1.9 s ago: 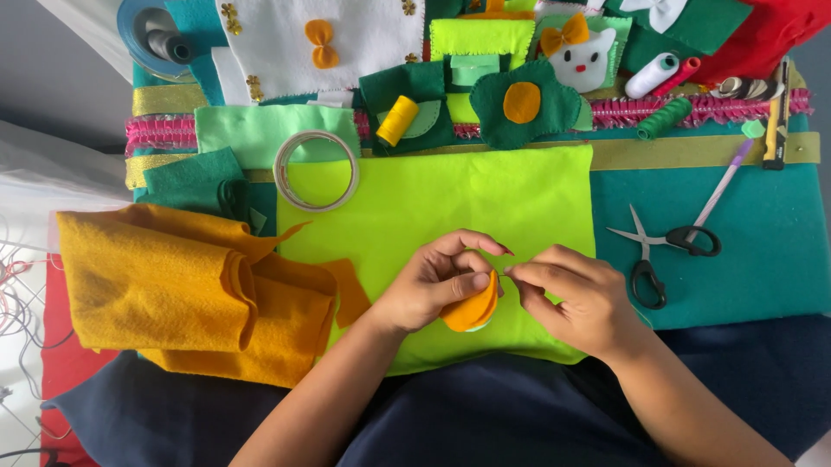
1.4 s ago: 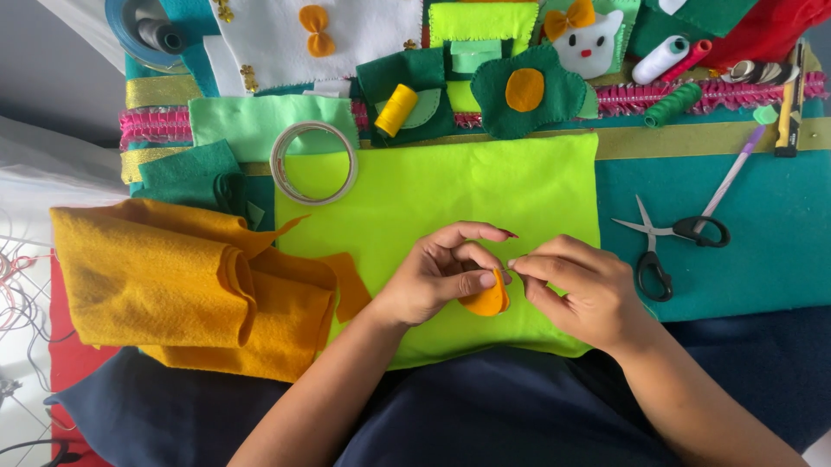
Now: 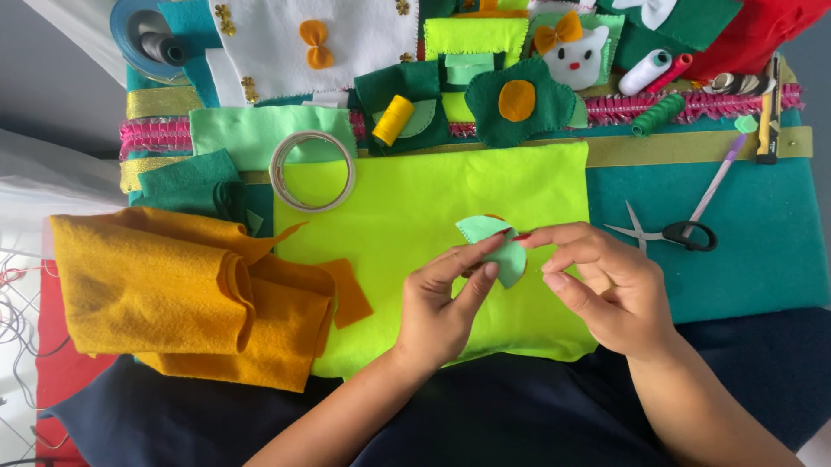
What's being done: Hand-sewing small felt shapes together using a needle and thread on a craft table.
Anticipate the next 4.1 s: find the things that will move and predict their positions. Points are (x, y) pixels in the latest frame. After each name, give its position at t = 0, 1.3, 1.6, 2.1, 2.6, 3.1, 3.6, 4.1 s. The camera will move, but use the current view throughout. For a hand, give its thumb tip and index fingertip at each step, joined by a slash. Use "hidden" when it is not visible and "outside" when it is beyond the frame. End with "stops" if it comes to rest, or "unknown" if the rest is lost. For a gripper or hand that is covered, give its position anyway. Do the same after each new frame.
mint and orange felt half-circles: (497, 246) (479, 249) (481, 248) (490, 255) stops
sewing needle with yellow thread: (515, 239) (515, 283) (511, 284) (520, 281) (525, 286) (519, 304) stops
left hand: (500, 268)/(502, 236) (498, 269)/(479, 226) (505, 273)/(482, 228) (514, 281)/(491, 234) (516, 284)/(491, 230) (504, 281)/(495, 236) (508, 277)/(496, 238) (507, 276)/(501, 250)
right hand: (550, 275)/(547, 273) (525, 277)/(522, 289) (523, 283)/(516, 291) (520, 282)/(515, 291) (524, 278)/(526, 287) (525, 320)/(546, 301) (527, 294)/(512, 290) (524, 288)/(519, 285)

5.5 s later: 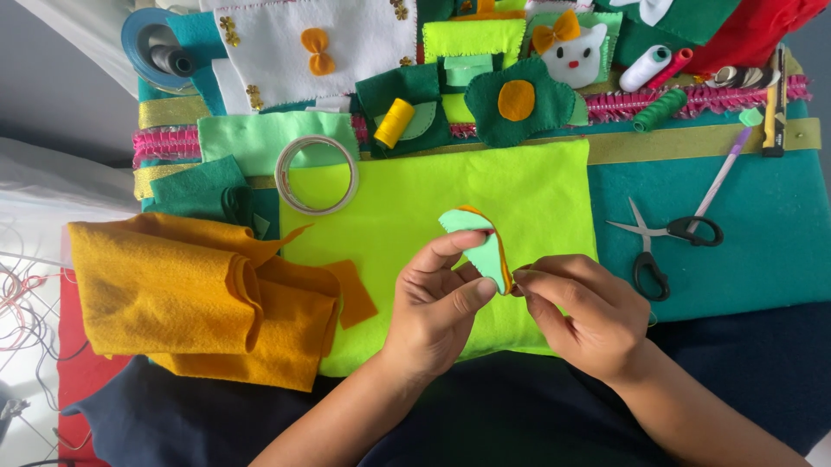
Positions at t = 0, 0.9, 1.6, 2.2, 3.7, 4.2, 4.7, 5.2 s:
left hand: (496, 289)/(482, 235) (514, 299)/(493, 240) (494, 278)/(459, 213) (487, 273)/(452, 219) (495, 283)/(484, 252) (497, 286)/(485, 251) (498, 287)/(488, 251) (504, 291)/(494, 252)

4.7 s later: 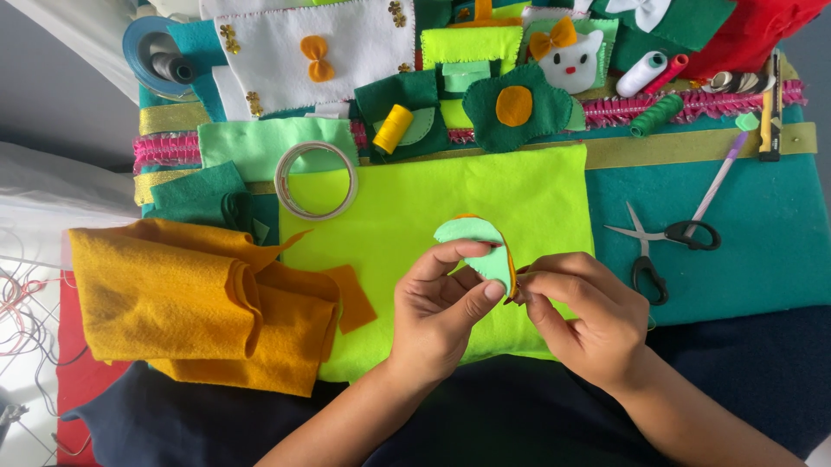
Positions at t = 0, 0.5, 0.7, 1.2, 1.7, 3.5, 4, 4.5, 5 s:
mint and orange felt half-circles: (484, 252) (491, 256) (489, 256) (488, 253) (461, 234) (413, 215) (417, 216) (436, 233) (468, 265)
sewing needle with yellow thread: (514, 289) (518, 299) (515, 302) (520, 294) (552, 269) hidden hidden (666, 253) (498, 315)
left hand: (497, 291)/(487, 256) (503, 296)/(493, 256) (507, 294)/(493, 260) (510, 292)/(498, 261) (476, 270)/(463, 235) (429, 245)/(409, 213) (431, 249)/(412, 213) (441, 266)/(432, 229) (472, 307)/(459, 273)
right hand: (527, 289)/(522, 283) (526, 293)/(524, 291) (530, 305)/(543, 287) (528, 293)/(525, 286) (546, 285)/(534, 271) unknown

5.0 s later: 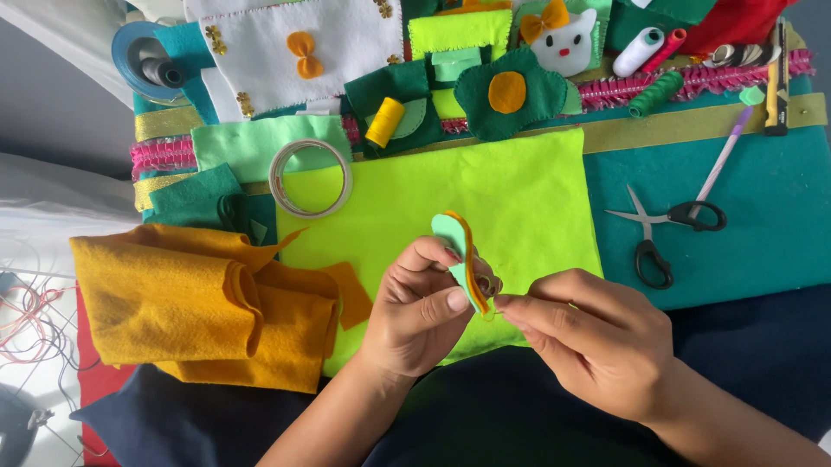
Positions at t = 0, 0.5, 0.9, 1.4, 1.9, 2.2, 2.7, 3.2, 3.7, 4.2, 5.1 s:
mint and orange felt half-circles: (462, 259) (462, 261) (471, 261) (478, 261) (468, 258) (468, 256) (480, 265) (475, 255) (452, 241) (465, 261) (452, 253)
sewing needle with yellow thread: (495, 309) (492, 307) (494, 298) (504, 290) (495, 281) (494, 282) (505, 291) (499, 302) (526, 318) (496, 318) (539, 222)
left hand: (468, 302)/(454, 269) (471, 306)/(456, 270) (475, 306)/(463, 271) (486, 308)/(474, 269) (481, 304)/(468, 269) (481, 302)/(466, 268) (491, 310)/(475, 273) (494, 299)/(480, 266) (471, 283)/(452, 253) (481, 305)/(463, 279) (474, 291)/(455, 266)
right hand: (513, 315)/(503, 303) (511, 313)/(497, 302) (514, 309)/(502, 298) (515, 304)/(505, 291) (513, 294)/(500, 281) (515, 293)/(500, 281) (518, 306)/(510, 288) (505, 314)/(502, 303) (539, 318)/(534, 313) (494, 316)/(494, 324) (546, 242)/(521, 204)

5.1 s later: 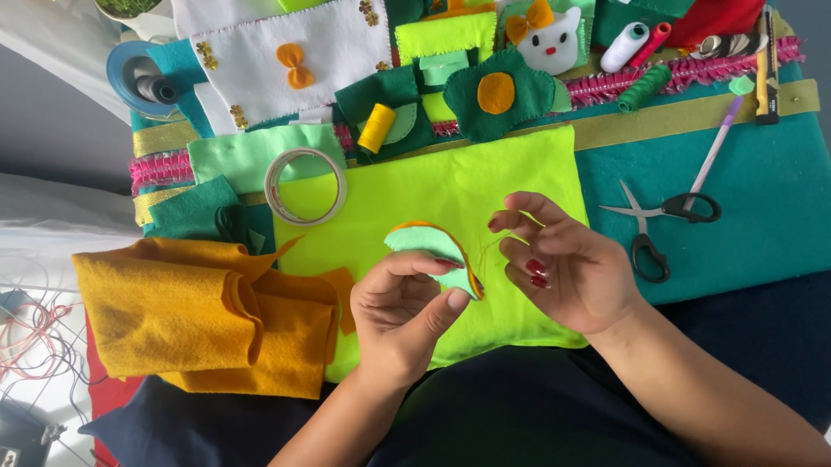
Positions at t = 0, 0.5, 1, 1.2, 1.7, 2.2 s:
mint and orange felt half-circles: (441, 256) (368, 226) (339, 217) (341, 218) (353, 213) (353, 217)
sewing needle with yellow thread: (530, 221) (561, 179) (599, 171) (656, 134) (730, 112) (726, 115)
left hand: (465, 292)/(445, 269) (390, 257)/(364, 232) (354, 242)/(332, 221) (354, 239)/(333, 217) (353, 230)/(339, 209) (355, 231)/(338, 211)
right hand: (537, 240)/(511, 204) (578, 188)/(565, 165) (614, 175)/(607, 149) (664, 148)/(661, 120) (722, 118)/(740, 102) (737, 134)/(774, 71)

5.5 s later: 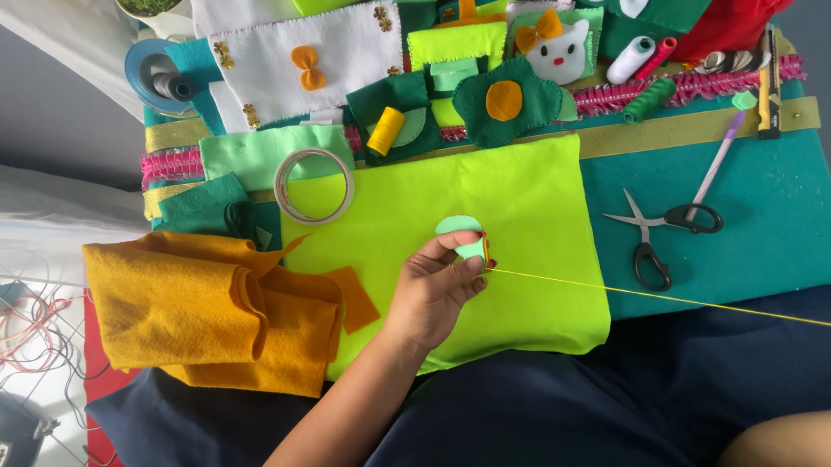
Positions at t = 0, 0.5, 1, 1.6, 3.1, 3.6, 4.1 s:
mint and orange felt half-circles: (467, 239) (456, 231) (469, 238) (483, 249) (448, 232) stops
sewing needle with yellow thread: hidden hidden (564, 296) (510, 279) hidden hidden (638, 240)
left hand: (479, 263)/(476, 239) (459, 253)/(461, 224) (477, 280)/(473, 239) (491, 290)/(491, 249) (463, 275)/(458, 235) (451, 276)/(450, 233) (459, 281)/(453, 243)

